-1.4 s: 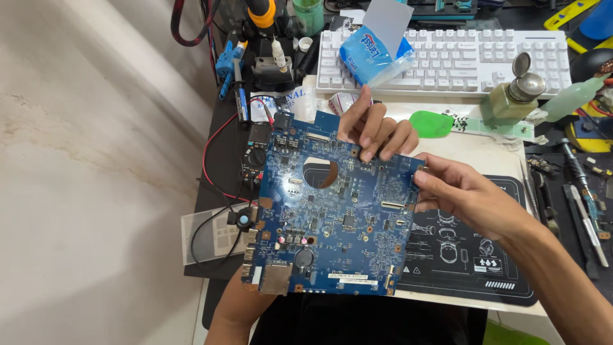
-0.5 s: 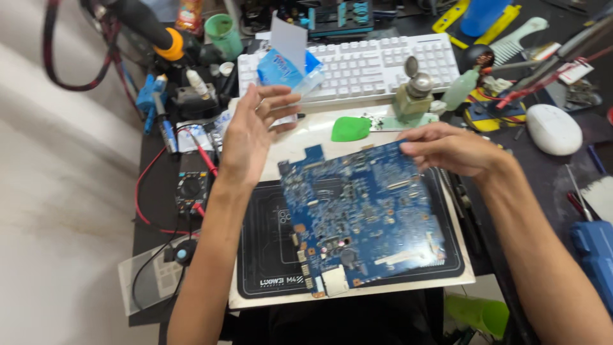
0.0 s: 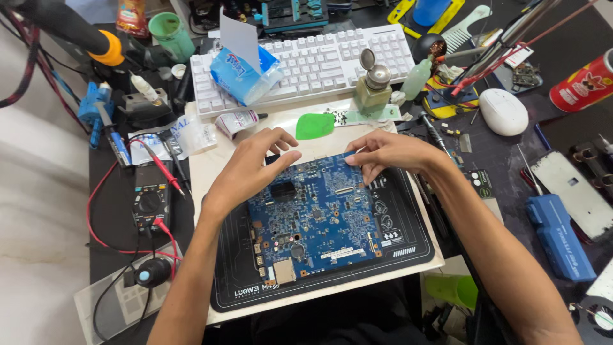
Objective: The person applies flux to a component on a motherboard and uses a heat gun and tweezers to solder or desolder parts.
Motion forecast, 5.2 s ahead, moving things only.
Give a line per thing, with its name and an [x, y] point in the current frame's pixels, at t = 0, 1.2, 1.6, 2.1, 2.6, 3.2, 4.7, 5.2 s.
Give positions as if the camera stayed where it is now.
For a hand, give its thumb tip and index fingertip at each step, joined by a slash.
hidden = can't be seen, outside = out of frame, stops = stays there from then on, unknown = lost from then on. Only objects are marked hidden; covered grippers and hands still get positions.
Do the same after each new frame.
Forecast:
left hand: [298, 155]/[292, 145] [292, 188]/[307, 165] [292, 187]/[307, 168] [279, 162]/[301, 156] [308, 164]/[314, 158] [313, 148]/[319, 137] [231, 48]/[201, 33] [189, 92]/[170, 82]
right hand: [346, 160]/[344, 169] [431, 113]/[435, 98] [420, 120]/[421, 105] [471, 102]/[471, 86] [564, 83]/[568, 71] [554, 95]/[554, 85] [463, 123]/[462, 104] [444, 132]/[440, 116]

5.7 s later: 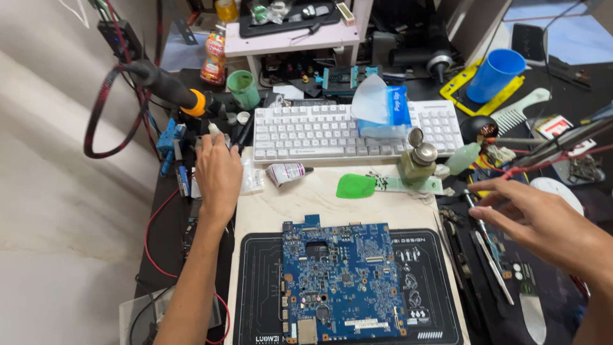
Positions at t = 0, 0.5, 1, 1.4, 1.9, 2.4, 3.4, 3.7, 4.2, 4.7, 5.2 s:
small yellow flux bottle: [215, 131] [284, 150] [362, 206] [362, 222] [373, 217] [376, 223] stops
left hand: [236, 147]/[220, 134] [293, 181]/[286, 150] [318, 220]/[332, 207] [313, 222]/[310, 215] [317, 219]/[311, 210] [316, 220]/[313, 217] stops
right hand: [471, 213]/[472, 190] [379, 229]/[374, 201] [364, 217]/[368, 195] [369, 226]/[362, 215] [381, 225]/[376, 205] [387, 229]/[377, 210] [382, 230]/[372, 214] stops

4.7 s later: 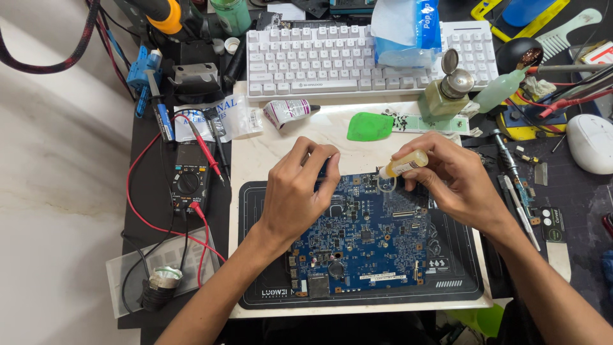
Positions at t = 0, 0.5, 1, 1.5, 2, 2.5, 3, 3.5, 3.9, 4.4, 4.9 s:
small yellow flux bottle: [405, 164] [406, 163] [407, 163] [408, 163] [409, 163] [403, 170] [406, 168] [416, 158] [405, 146] [348, 134] [360, 152]
right hand: [413, 172]/[401, 155] [414, 172]/[402, 156] [415, 172]/[403, 154] [418, 170]/[404, 155] [419, 172]/[405, 156] [410, 178]/[398, 162] [414, 175]/[400, 161] [418, 170]/[412, 154] [405, 161]/[406, 132] [343, 142]/[350, 124] [451, 148]/[456, 138]

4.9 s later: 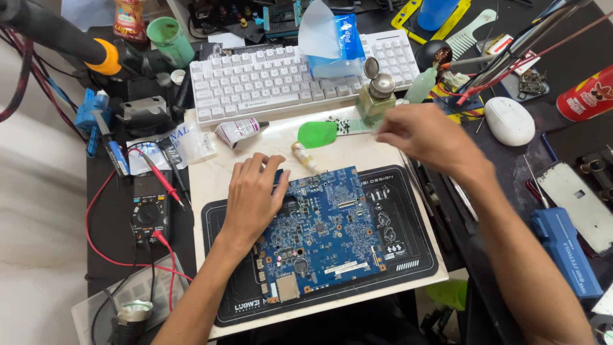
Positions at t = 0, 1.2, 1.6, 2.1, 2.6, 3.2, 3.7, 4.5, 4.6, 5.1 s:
small yellow flux bottle: [304, 157] [279, 144] stops
metal tweezers: [414, 182] [419, 183] [401, 169] [373, 157] [363, 166] [335, 195] [288, 217] [372, 141] [380, 141] [377, 137]
black and orange heat gun: [65, 38] [65, 38] [65, 38] [65, 38] [65, 38] [65, 38] [29, 37] [8, 11] [39, 34] [235, 115]
left hand: [286, 175]/[280, 162] [289, 147]/[275, 139] [294, 151]/[272, 127] [315, 169]/[313, 148] [330, 193]/[338, 171] [255, 133]/[253, 128] [100, 49]/[19, 26] [111, 39]/[38, 28] [139, 62]/[73, 49] [265, 131]/[234, 90]
right hand: [379, 142]/[383, 133] [409, 168]/[416, 163] [387, 159]/[390, 153] [349, 171]/[347, 171] [339, 192]/[350, 187] [320, 203]/[320, 202] [303, 229]/[296, 231] [358, 149]/[345, 141] [363, 147]/[351, 141] [360, 142]/[350, 134]

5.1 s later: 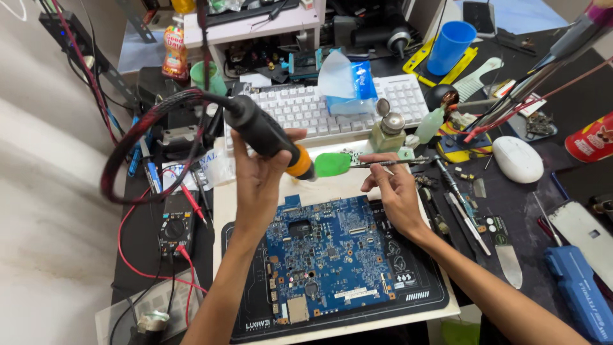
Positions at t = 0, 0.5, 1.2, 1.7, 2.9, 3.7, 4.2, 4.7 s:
blue laptop motherboard: [326, 259] [326, 259] [323, 256] [328, 255] [303, 252] stops
metal tweezers: [391, 163] [390, 163] [358, 188] [377, 189] [356, 183] [367, 176] [374, 166] [369, 164]
black and orange heat gun: [268, 136] [248, 144] [163, 136] [181, 141] [183, 143] [228, 157] stops
left hand: [289, 151]/[263, 113] [243, 155]/[248, 118] [152, 147]/[158, 105] [176, 149]/[180, 107] [200, 155]/[197, 113] [251, 155]/[243, 132] stops
right hand: [373, 167]/[364, 159] [371, 168]/[368, 163] [363, 268]/[366, 214] [353, 228]/[373, 201] [333, 194]/[349, 195] [358, 173]/[355, 157] [359, 172]/[351, 164] [360, 173]/[361, 162]

